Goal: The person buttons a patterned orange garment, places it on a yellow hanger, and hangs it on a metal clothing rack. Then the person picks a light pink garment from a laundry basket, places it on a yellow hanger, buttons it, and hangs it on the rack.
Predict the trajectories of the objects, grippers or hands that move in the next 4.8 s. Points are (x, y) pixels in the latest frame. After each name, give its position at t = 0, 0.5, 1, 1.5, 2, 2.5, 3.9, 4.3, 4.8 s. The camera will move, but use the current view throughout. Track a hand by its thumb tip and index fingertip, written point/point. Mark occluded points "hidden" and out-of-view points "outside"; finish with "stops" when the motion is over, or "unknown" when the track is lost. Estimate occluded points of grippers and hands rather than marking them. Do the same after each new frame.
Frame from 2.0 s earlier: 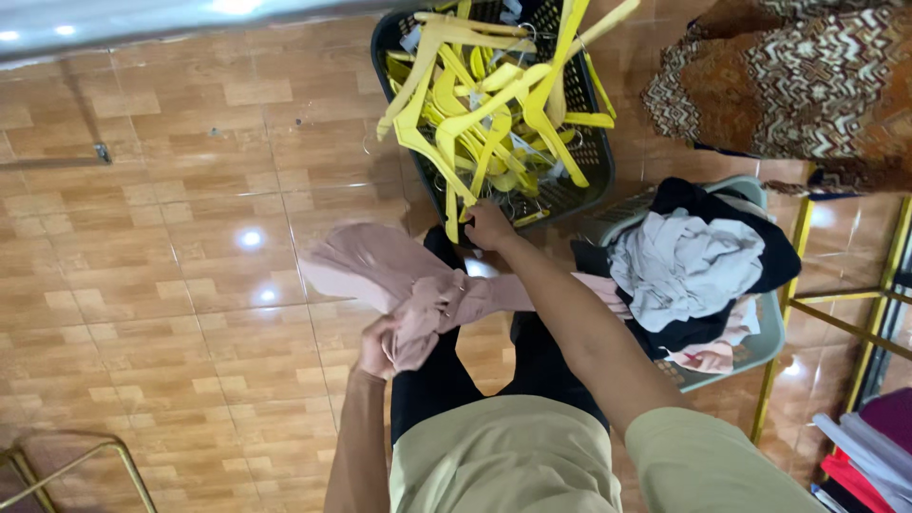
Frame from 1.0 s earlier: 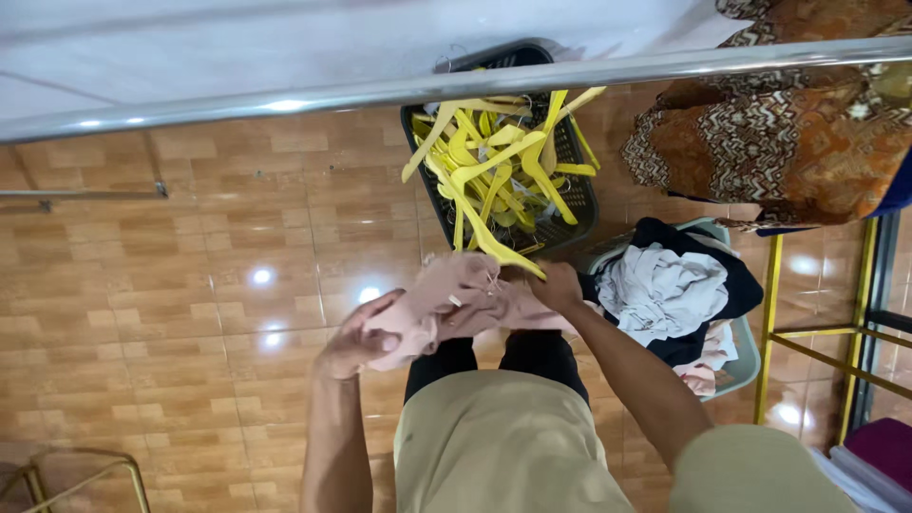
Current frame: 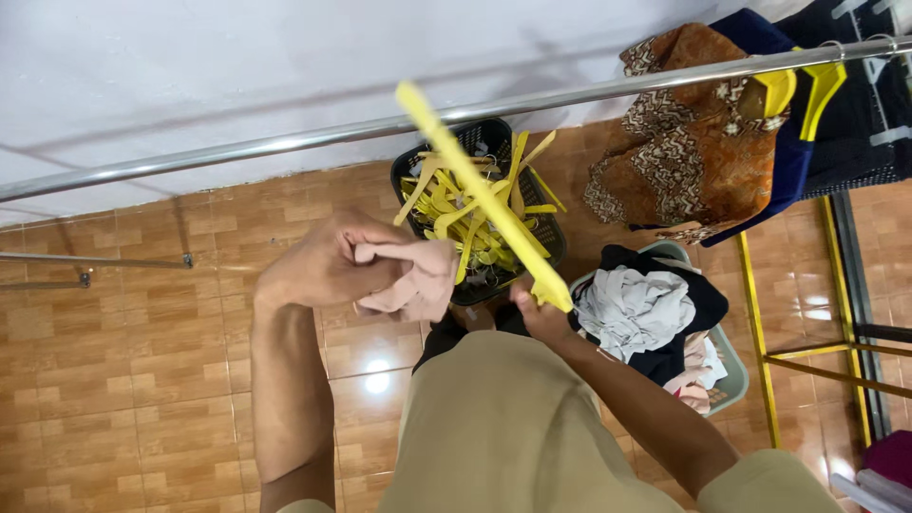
light pink blouse: (416, 279) (462, 178) (547, 136) (589, 153) (535, 143) (449, 106) (451, 178) (448, 172) (464, 158)
yellow plastic hanger: (484, 197) (629, 43) outside outside (698, 16) (708, 86) (528, 148) (462, 108) (452, 100)
left hand: (402, 267)/(425, 264) (357, 115)/(369, 93) (448, 88)/(442, 63) (535, 188)/(529, 172) (466, 77)/(476, 83) (434, 20)/(429, 20) (477, 159)/(448, 114) (420, 119)/(386, 95) (414, 115)/(383, 96)
right hand: (516, 291)/(517, 294) (569, 158)/(572, 139) (629, 88)/(631, 77) (645, 86)/(650, 80) (646, 156)/(654, 136) (696, 173)/(682, 182) (486, 171)/(473, 163) (559, 146)/(547, 116) (583, 132)/(576, 117)

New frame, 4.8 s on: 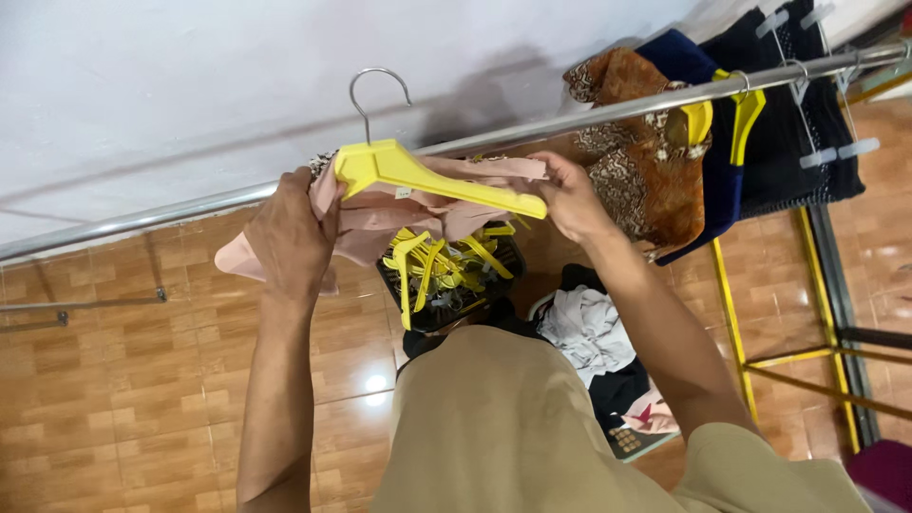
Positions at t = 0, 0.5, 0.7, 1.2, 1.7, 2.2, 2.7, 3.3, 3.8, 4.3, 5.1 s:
light pink blouse: (399, 214) (425, 229) (408, 224) (413, 210) (422, 194) (421, 189) (417, 159) (414, 162) (421, 166) (417, 169) (418, 175)
yellow plastic hanger: (376, 164) (392, 187) (373, 159) (384, 140) (408, 150) (390, 84) (410, 83) (410, 93) (401, 111) hidden hidden
left hand: (339, 182)/(303, 168) (348, 214)/(326, 200) (341, 198)/(319, 187) (360, 160)/(336, 146) (396, 212)/(374, 170) (378, 143)/(352, 98) (393, 101)/(371, 84) (393, 93)/(373, 100) (369, 108)/(373, 106) (384, 136)/(381, 128) (401, 175)/(392, 175)
right hand: (521, 175)/(514, 159) (530, 179)/(531, 159) (507, 199)/(505, 187) (480, 187)/(484, 152) (494, 190)/(499, 171) (486, 131)/(498, 107) (465, 109)/(461, 88) (428, 119)/(421, 127) (427, 114)/(423, 105) (421, 121)/(418, 95) (429, 181)/(430, 174)

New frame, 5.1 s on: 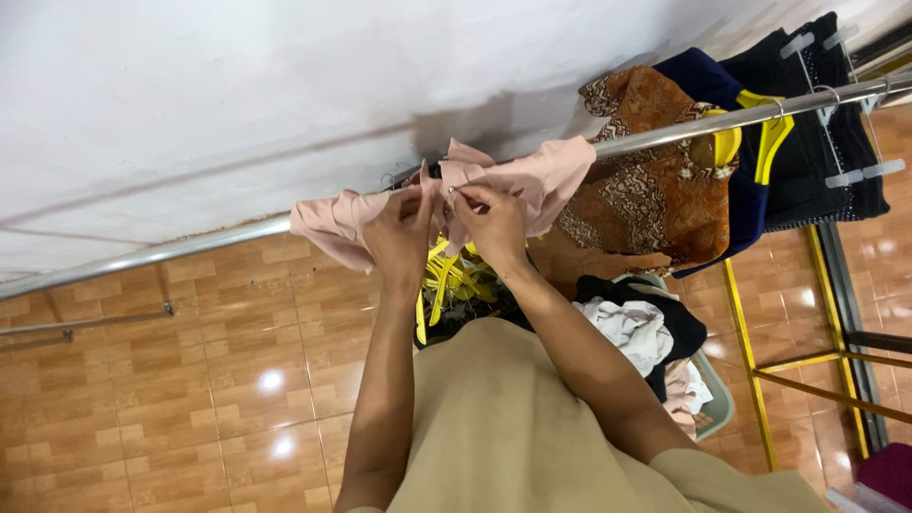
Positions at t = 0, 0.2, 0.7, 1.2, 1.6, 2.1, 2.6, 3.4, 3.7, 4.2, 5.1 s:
left hand: (429, 193)/(419, 192) (439, 196)/(426, 198) (439, 221)/(433, 220) (436, 226)/(436, 220) (436, 230)/(437, 224) (446, 230)/(442, 224) (444, 231)/(442, 224) (448, 234)/(448, 227) stops
right hand: (456, 199)/(456, 191) (450, 203)/(452, 189) (453, 223)/(458, 212) (449, 233)/(451, 226) (460, 224)/(462, 220) (452, 229)/(451, 223) (452, 228)/(452, 225) (456, 223)/(457, 222) (460, 220)/(454, 220) (456, 227)/(454, 221) (460, 236)/(454, 226)

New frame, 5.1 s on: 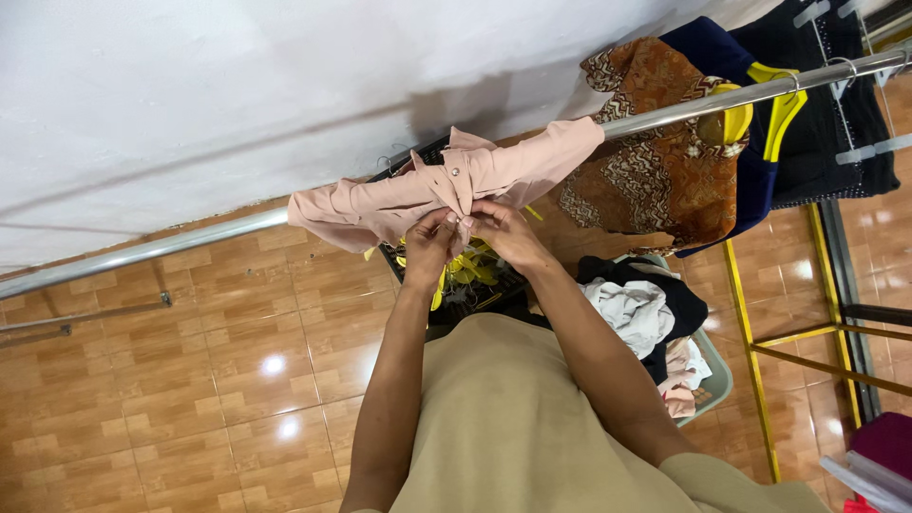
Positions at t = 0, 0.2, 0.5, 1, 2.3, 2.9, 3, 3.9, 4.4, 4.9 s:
left hand: (452, 219)/(457, 218) (442, 210)/(440, 218) (437, 189)/(436, 192) (432, 195)/(436, 195) (445, 197)/(440, 188) (448, 196)/(442, 187) (447, 194)/(441, 184) (448, 193)/(442, 183) (440, 195)/(432, 180) (441, 203)/(431, 190)
right hand: (465, 225)/(458, 214) (473, 221)/(469, 212) (472, 189)/(475, 173) (446, 193)/(450, 179) (455, 186)/(452, 188) (455, 185)/(456, 183) (456, 188)/(457, 189) (455, 193)/(453, 184) (449, 194)/(446, 185) (448, 192)/(444, 193)

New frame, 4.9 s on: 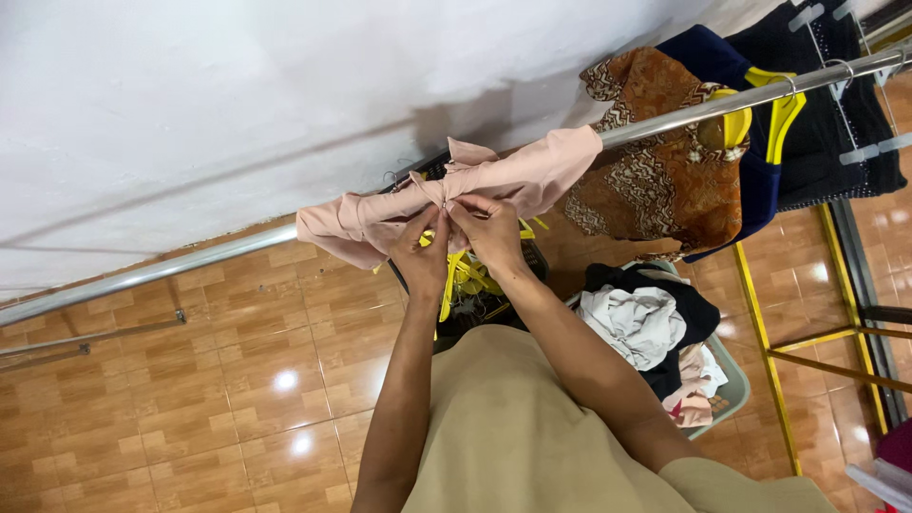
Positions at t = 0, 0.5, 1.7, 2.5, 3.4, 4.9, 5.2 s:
yellow plastic hanger: hidden hidden hidden (435, 170) (426, 184) (441, 141) (439, 140)
left hand: (443, 217)/(434, 204) (441, 233)/(444, 211) (450, 217)/(448, 201) (457, 212)/(452, 208) (412, 192)/(402, 194) (440, 176)/(441, 170) (441, 185)/(436, 171)
right hand: (450, 206)/(446, 207) (452, 216)/(449, 203) (458, 207)/(457, 198) (463, 222)/(458, 210) (452, 186)/(453, 176) (450, 171)/(446, 156) (448, 175)/(446, 160)

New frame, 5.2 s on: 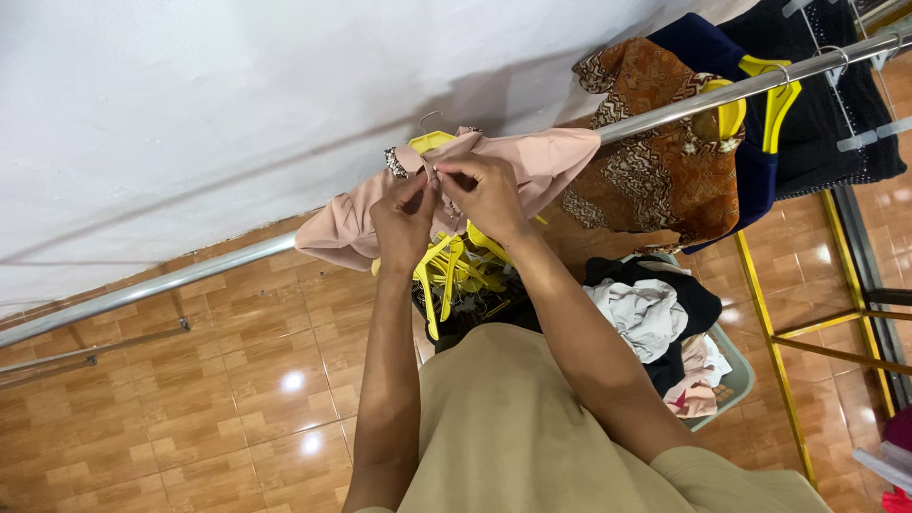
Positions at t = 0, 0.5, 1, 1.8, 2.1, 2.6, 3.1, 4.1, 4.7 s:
left hand: (434, 186)/(429, 172) (422, 215)/(432, 177) (424, 203)/(435, 170) (432, 170)/(433, 161) (435, 166)/(435, 153) (444, 173)/(442, 160) (453, 178)/(449, 159) (448, 169)/(447, 159) (446, 168)/(443, 156)
right hand: (441, 176)/(438, 161) (444, 185)/(445, 168) (445, 175)/(441, 158) (448, 170)/(441, 158) (450, 166)/(445, 154) (455, 164)/(448, 155) (456, 173)/(461, 130) (456, 177)/(459, 118) (459, 170)/(459, 125)

